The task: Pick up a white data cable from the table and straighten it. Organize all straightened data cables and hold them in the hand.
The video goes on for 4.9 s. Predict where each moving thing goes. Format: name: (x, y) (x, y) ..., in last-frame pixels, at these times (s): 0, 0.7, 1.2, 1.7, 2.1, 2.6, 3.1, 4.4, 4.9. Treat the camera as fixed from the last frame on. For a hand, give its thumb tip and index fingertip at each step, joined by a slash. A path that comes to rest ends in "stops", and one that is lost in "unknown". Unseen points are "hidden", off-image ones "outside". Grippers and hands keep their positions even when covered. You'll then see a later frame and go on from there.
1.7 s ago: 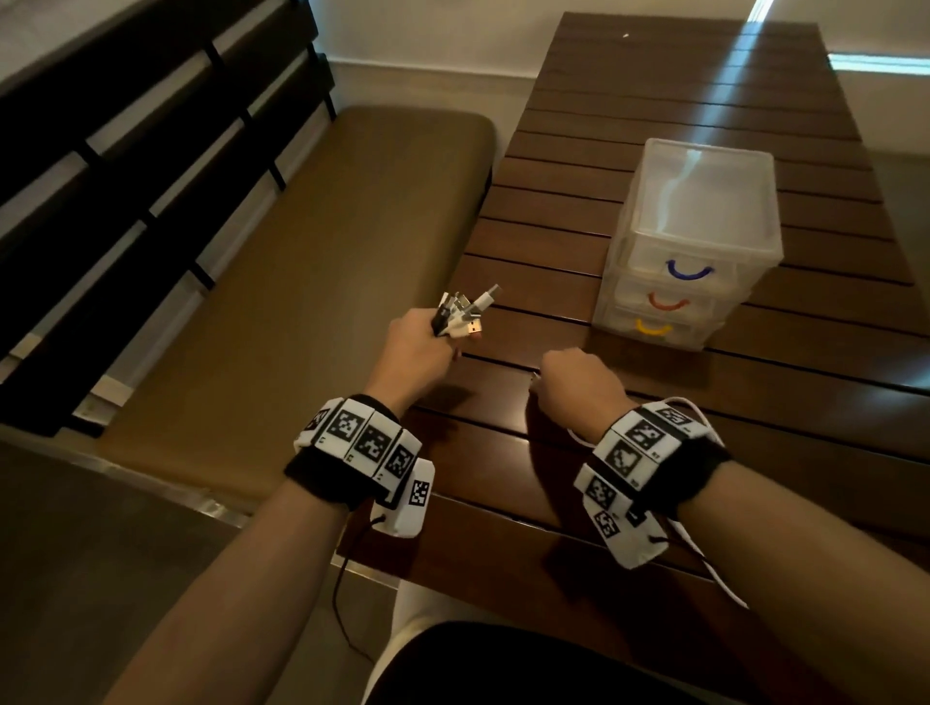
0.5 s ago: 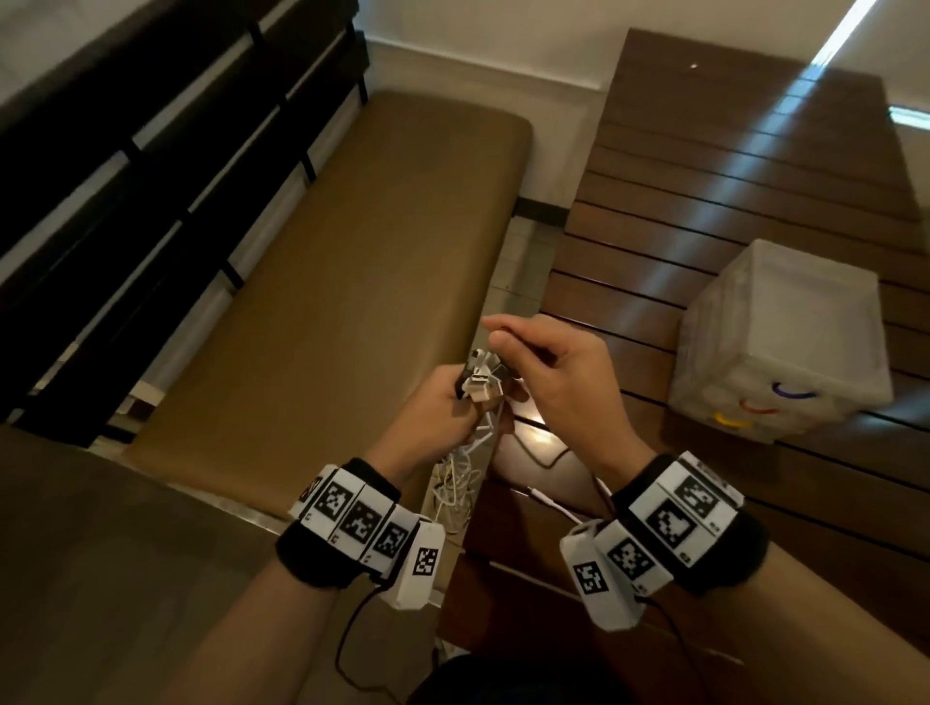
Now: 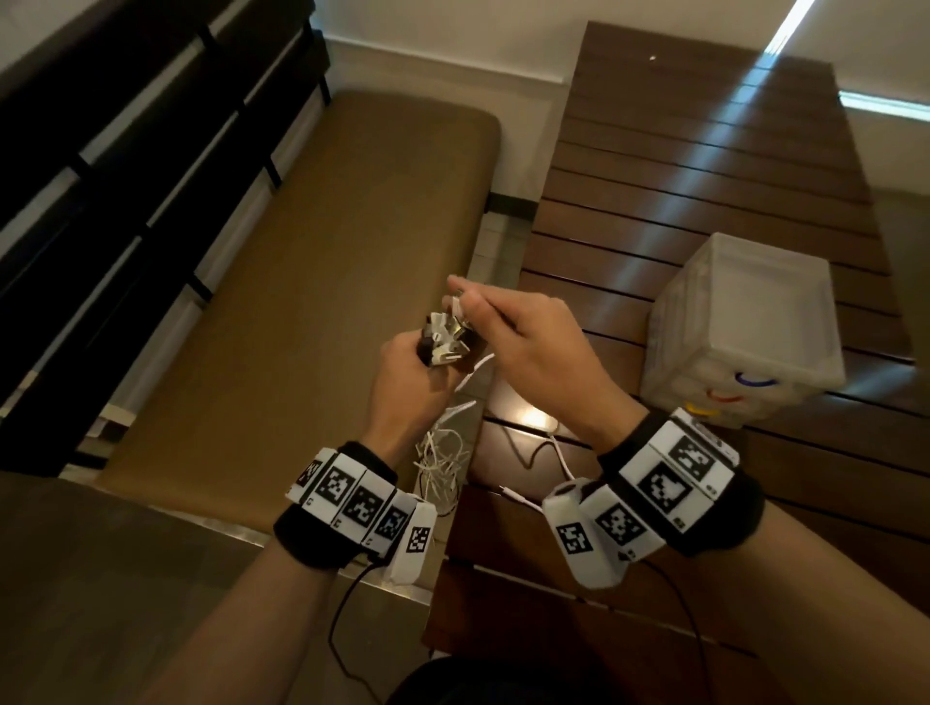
bunch of white and black data cables: (445, 346) (399, 283) (377, 280) (461, 300) (438, 288) (440, 292) (451, 297) (449, 254) (483, 246)
white data cable: (532, 454) (481, 315) (417, 347) hidden hidden hidden hidden hidden hidden
left hand: (473, 338)/(460, 373) (430, 248)/(440, 280) (411, 259)/(410, 305) (497, 276)/(487, 259) (492, 287)/(458, 160) (486, 278)/(481, 279) (460, 221)/(490, 232) (427, 453)/(438, 429) (510, 342)/(498, 359)
right hand: (470, 291)/(454, 266) (485, 387)/(486, 395) (455, 410)/(454, 409) (423, 337)/(403, 313) (419, 329)/(414, 352) (424, 333)/(417, 325) (417, 318)/(427, 327) (387, 233)/(439, 265) (403, 242)/(472, 268)

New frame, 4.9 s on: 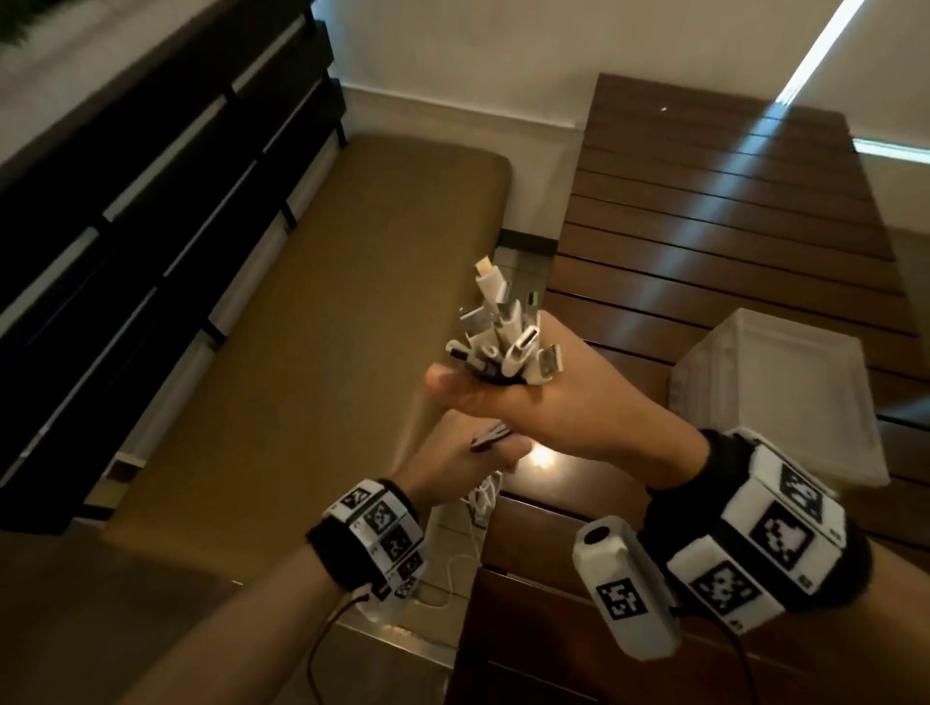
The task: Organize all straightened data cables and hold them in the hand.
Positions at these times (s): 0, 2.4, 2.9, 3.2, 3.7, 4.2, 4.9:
bunch of white and black data cables: (504, 349) hidden hidden (515, 204) (464, 193) (437, 168) (459, 285)

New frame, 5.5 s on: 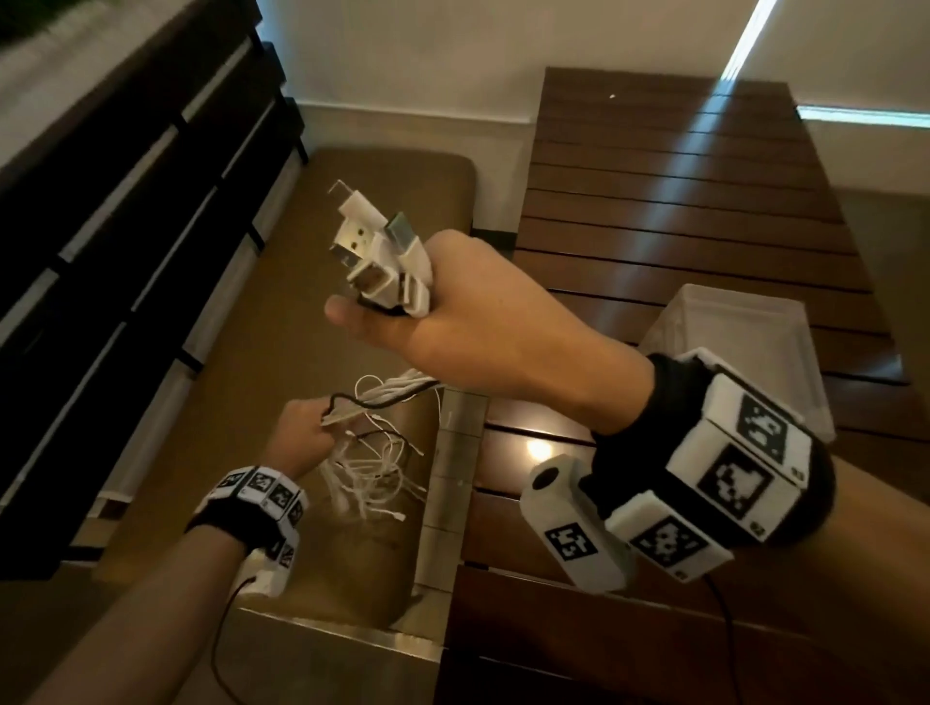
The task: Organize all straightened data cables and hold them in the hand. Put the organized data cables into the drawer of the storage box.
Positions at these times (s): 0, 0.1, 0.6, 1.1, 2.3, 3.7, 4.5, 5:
bunch of white and black data cables: (387, 272) (395, 238) (368, 297) (428, 291) (678, 506) (659, 556) (677, 598) (868, 683)
left hand: (358, 417)/(361, 427) (339, 427)/(333, 445) (389, 453)/(389, 458) (429, 435)/(455, 360) (835, 409)/(789, 416) (612, 543)/(588, 562) (470, 563)/(435, 574) (827, 678)/(800, 552)
right hand: (330, 295)/(390, 334) (325, 283)/(394, 321) (346, 324)/(399, 340) (367, 306)/(411, 363) (640, 436)/(608, 414) (677, 499)/(689, 545) (830, 555)/(892, 636) (898, 559)/outside

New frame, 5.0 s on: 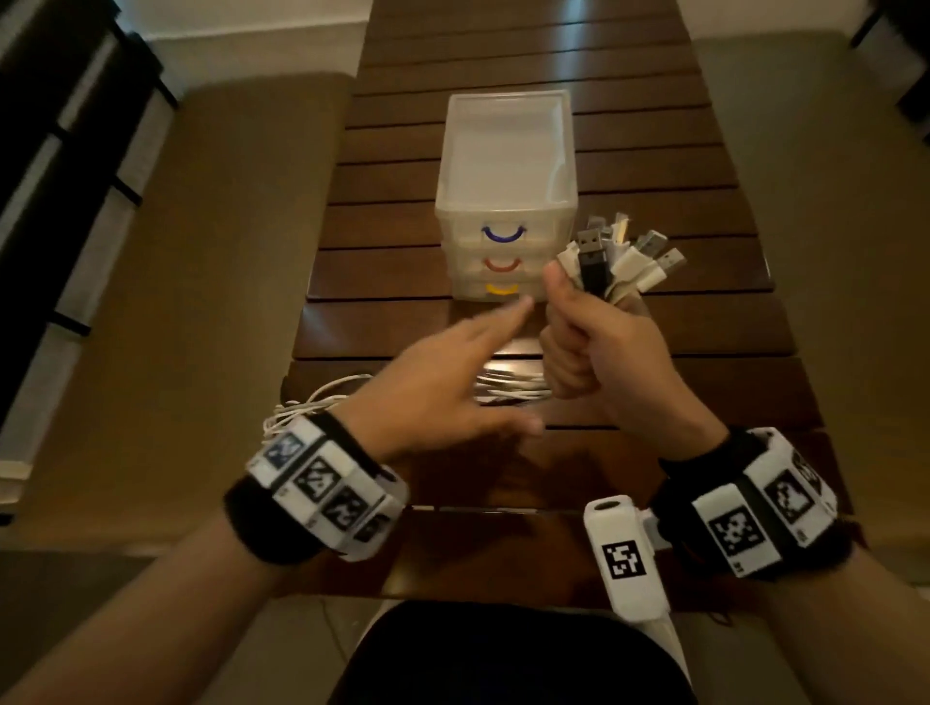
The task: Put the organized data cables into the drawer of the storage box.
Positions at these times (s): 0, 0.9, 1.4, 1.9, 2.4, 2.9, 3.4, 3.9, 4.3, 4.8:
bunch of white and black data cables: (516, 384) (503, 339) (487, 390) (369, 386) (520, 393) (514, 390) (517, 392) (504, 354) (478, 379) (439, 366)
left hand: (540, 417)/(536, 318) (513, 419)/(483, 402) (464, 414)/(448, 401) (531, 445)/(597, 302) (516, 379)/(525, 355) (509, 364)/(527, 354) (517, 379)/(509, 369) (493, 368)/(549, 242) (464, 432)/(439, 430) (338, 406)/(326, 404)
right hand: (548, 264)/(571, 338) (451, 347)/(459, 392) (435, 412)/(468, 450) (504, 434)/(520, 443) (478, 429)/(493, 442) (469, 438)/(491, 426) (478, 412)/(495, 424) (478, 378)/(486, 402) (452, 408)/(471, 422) (449, 382)/(509, 399)

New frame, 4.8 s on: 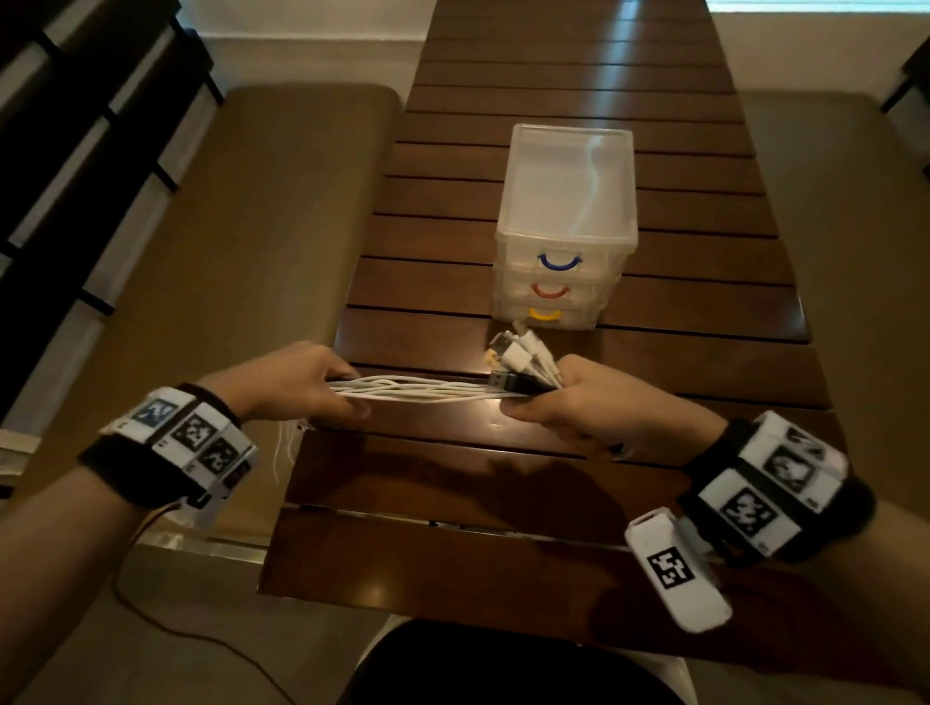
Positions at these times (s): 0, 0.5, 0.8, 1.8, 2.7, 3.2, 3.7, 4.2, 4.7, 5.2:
bunch of white and black data cables: (487, 387) (494, 373) (541, 371) (507, 365) (464, 325) (503, 301) (612, 352) (619, 371) (605, 366) (597, 357)
left hand: (380, 415)/(365, 412) (341, 421)/(337, 379) (522, 395)/(528, 340) (482, 285)/(515, 321) (389, 400)/(393, 400) (344, 358)/(352, 368) (603, 399)/(567, 366) (608, 399)/(575, 399) (619, 386)/(564, 399) (584, 385)/(567, 411)
right hand: (500, 404)/(560, 427) (522, 391)/(578, 404) (534, 392)/(591, 416) (474, 334)/(453, 338) (451, 287)/(441, 303) (507, 236)/(492, 258) (624, 292)/(607, 310) (621, 326)/(587, 326) (639, 290)/(575, 301) (608, 289)/(566, 305)

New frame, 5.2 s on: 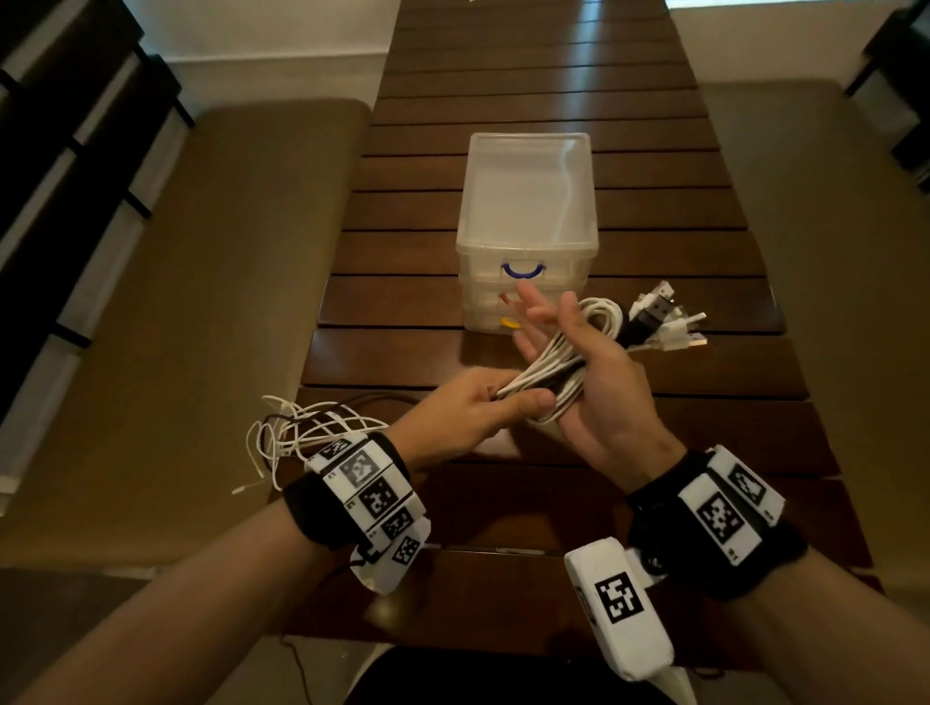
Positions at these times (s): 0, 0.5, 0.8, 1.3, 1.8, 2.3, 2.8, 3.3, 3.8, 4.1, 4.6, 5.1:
bunch of white and black data cables: (559, 366) (542, 395) (517, 391) (568, 384) (564, 407) (555, 432) (524, 431) (516, 418) (523, 385) (498, 374) (518, 405) (516, 386)
left hand: (550, 395)/(534, 423) (500, 457)/(487, 453) (331, 420)/(306, 422) (404, 431)/(378, 376) (551, 434)/(510, 428) (490, 449)/(461, 427) (489, 433)/(487, 421) (486, 441)/(472, 415) (500, 387)/(491, 406) (526, 406)/(502, 390) (535, 360)/(512, 375) (542, 409)/(519, 349)
right hand: (565, 296)/(525, 316) (589, 257)/(591, 331) (555, 266)/(567, 335) (619, 251)/(632, 320) (612, 272)/(622, 346) (514, 318)/(547, 367) (463, 403)/(472, 422) (468, 450)/(463, 420) (499, 419)/(465, 350) (471, 413)/(468, 402) (485, 455)/(475, 420) (471, 441)/(475, 430)

